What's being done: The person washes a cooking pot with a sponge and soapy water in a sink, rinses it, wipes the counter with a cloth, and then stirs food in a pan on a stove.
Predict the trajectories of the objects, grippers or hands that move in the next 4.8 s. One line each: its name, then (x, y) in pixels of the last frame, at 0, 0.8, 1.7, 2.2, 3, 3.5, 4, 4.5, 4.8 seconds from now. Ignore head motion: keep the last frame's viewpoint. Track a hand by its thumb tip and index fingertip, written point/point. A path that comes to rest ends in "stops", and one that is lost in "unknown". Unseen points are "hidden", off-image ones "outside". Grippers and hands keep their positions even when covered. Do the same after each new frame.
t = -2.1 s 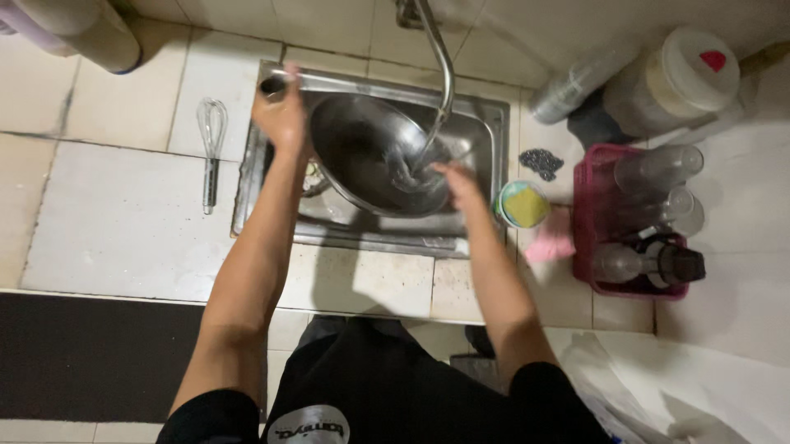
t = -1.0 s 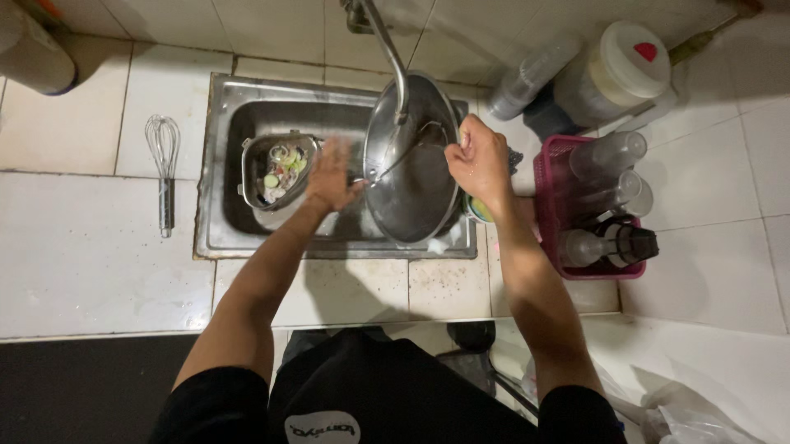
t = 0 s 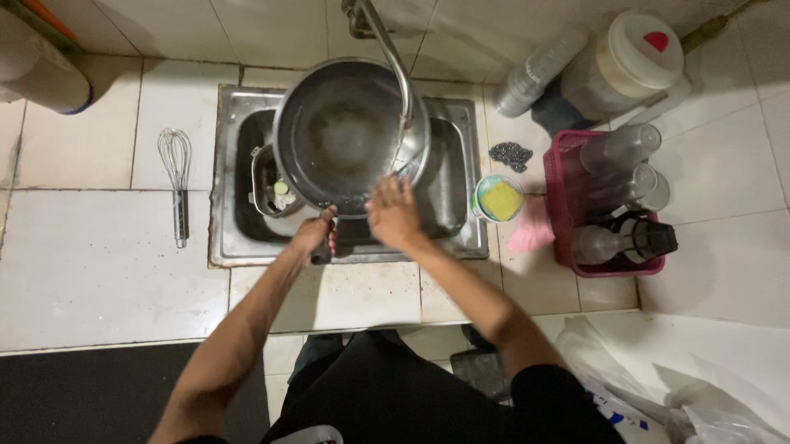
metal wok with handle: (351, 136) (388, 193) (410, 209) (360, 206) (341, 202) (344, 174) (343, 173) (395, 168) (399, 190)
left hand: (334, 205)/(332, 229) (357, 254)/(347, 263) (363, 266)/(349, 277) (348, 269)/(338, 278) (335, 272)/(330, 275) (327, 255)/(331, 260) (318, 245)/(317, 257) (362, 237)/(362, 251) (358, 253)/(352, 270)
right hand: (367, 203)/(374, 181) (346, 218)/(350, 188) (357, 227)/(360, 192) (347, 197)/(349, 159) (347, 202)/(349, 170) (379, 169)/(396, 165) (397, 175)/(414, 146) (368, 244)/(363, 229) (353, 204)/(350, 176)

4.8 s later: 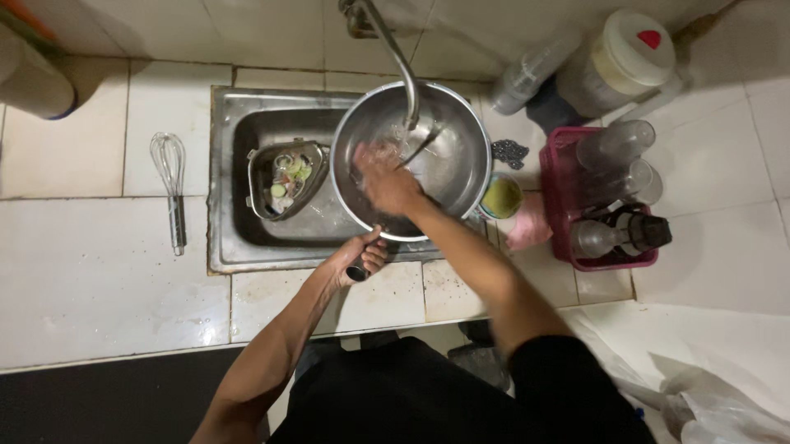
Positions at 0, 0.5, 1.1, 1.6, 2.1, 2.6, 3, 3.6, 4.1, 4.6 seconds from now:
metal wok with handle: (411, 159) (354, 184) (333, 126) (343, 137) (310, 161) (248, 183) (128, 218) outside outside outside
metal faucet tap: (360, 20) (360, 20) (360, 20) outside outside outside outside hidden hidden hidden
left hand: (378, 226)/(375, 244) (336, 243)/(327, 250) (306, 194)/(310, 201) (316, 197)/(294, 200) (296, 223)/(272, 231) (247, 247)/(220, 251) (102, 292)/(81, 290) outside outside outside
right hand: (366, 179)/(359, 152) (358, 160)/(352, 121) (385, 110)/(388, 119) outside (404, 123)/(396, 126) (314, 215)/(307, 213) (118, 268)/(104, 254) outside outside outside

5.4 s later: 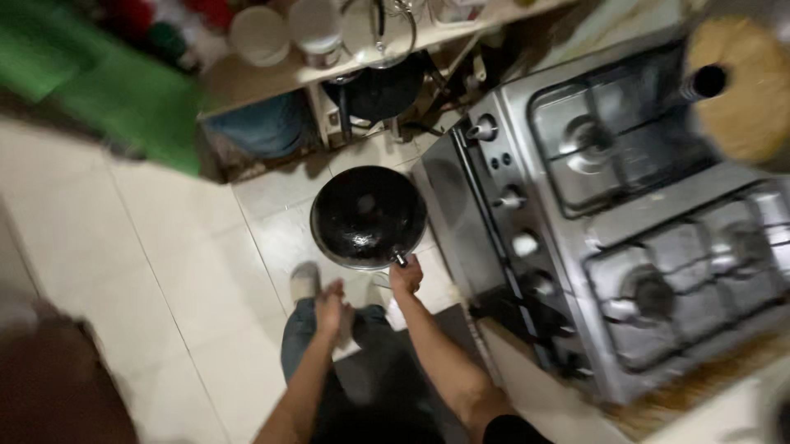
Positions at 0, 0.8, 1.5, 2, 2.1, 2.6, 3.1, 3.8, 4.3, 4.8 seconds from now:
metal wok with handle: (368, 217) (413, 158) hidden hidden hidden hidden hidden hidden hidden hidden
left hand: (336, 286)/(342, 280) (383, 257)/(391, 256) (373, 260)/(383, 262) (373, 286)/(378, 290) (387, 294)/(388, 297) outside outside outside outside outside
right hand: (395, 263)/(401, 263) (418, 178)/(421, 171) (432, 152)/(424, 146) (427, 315)/(428, 309) (479, 362)/(468, 350) outside outside outside outside outside

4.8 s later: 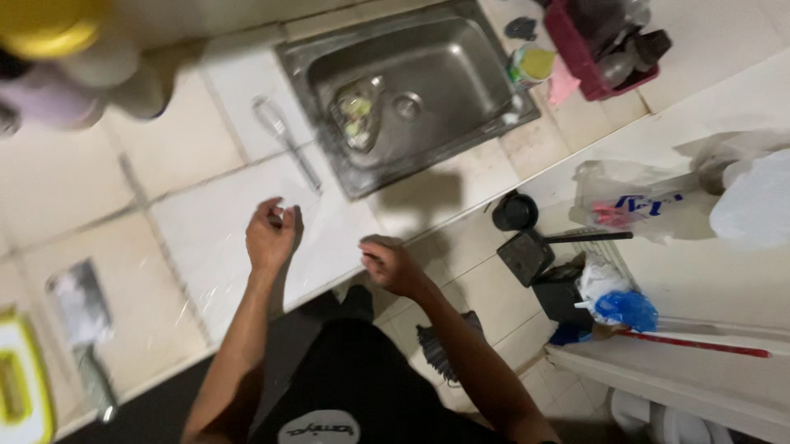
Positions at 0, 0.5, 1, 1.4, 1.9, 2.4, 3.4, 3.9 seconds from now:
wire whisk: (286, 142) (292, 135) (422, 103) (467, 6) (446, 1) (460, 31) (452, 56) outside
left hand: (291, 212)/(280, 203) (334, 140)/(314, 137) (449, 88)/(446, 94) outside/(496, 3) outside (485, 27)/(488, 45) (474, 55)/(469, 76) outside
right hand: (364, 259)/(361, 247) (531, 144)/(522, 141) outside outside outside outside outside/(471, 9) (486, 5)/(471, 2)

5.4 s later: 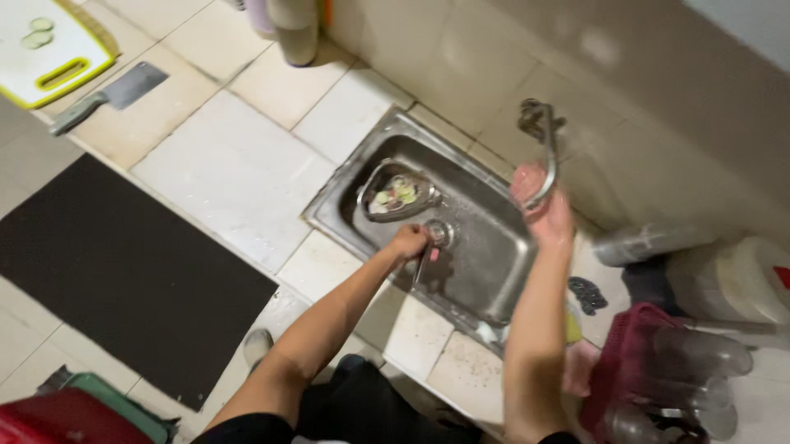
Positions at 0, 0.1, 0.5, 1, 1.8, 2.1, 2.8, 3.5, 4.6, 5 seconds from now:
wire whisk: (422, 255) (413, 248) (312, 190) outside outside outside hidden hidden hidden hidden
pink cloth: (580, 368) (580, 368) (580, 368) (580, 368) (580, 368) (580, 368) (580, 368) (580, 368) (598, 409) (550, 352)
left hand: (432, 233)/(433, 241) (418, 224)/(420, 231) (296, 191)/(304, 178) (63, 54)/(63, 35) outside outside (101, 94)/(115, 100) (301, 328)/(311, 331) (518, 345)/(516, 338) (551, 362)/(549, 354)
right hand: (546, 180)/(534, 172) (490, 218)/(487, 214) (322, 181)/(345, 163) outside outside outside (196, 226)/(204, 222) (310, 429)/(322, 427) (538, 391)/(563, 389) (492, 355)/(522, 343)

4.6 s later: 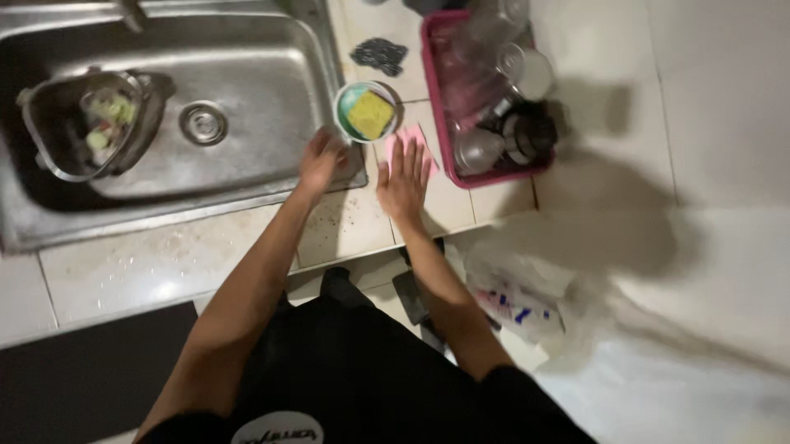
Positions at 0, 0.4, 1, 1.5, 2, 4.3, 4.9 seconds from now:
pink cloth: (409, 150) (331, 168) (233, 215) (118, 150) (46, 163) (89, 132) (83, 86)
left hand: (337, 144)/(336, 136) (361, 137)/(360, 128) (84, 337)/(93, 324) outside outside outside outside
right hand: (381, 167)/(399, 142) (305, 194)/(315, 156) (153, 286)/(122, 269) outside outside outside outside

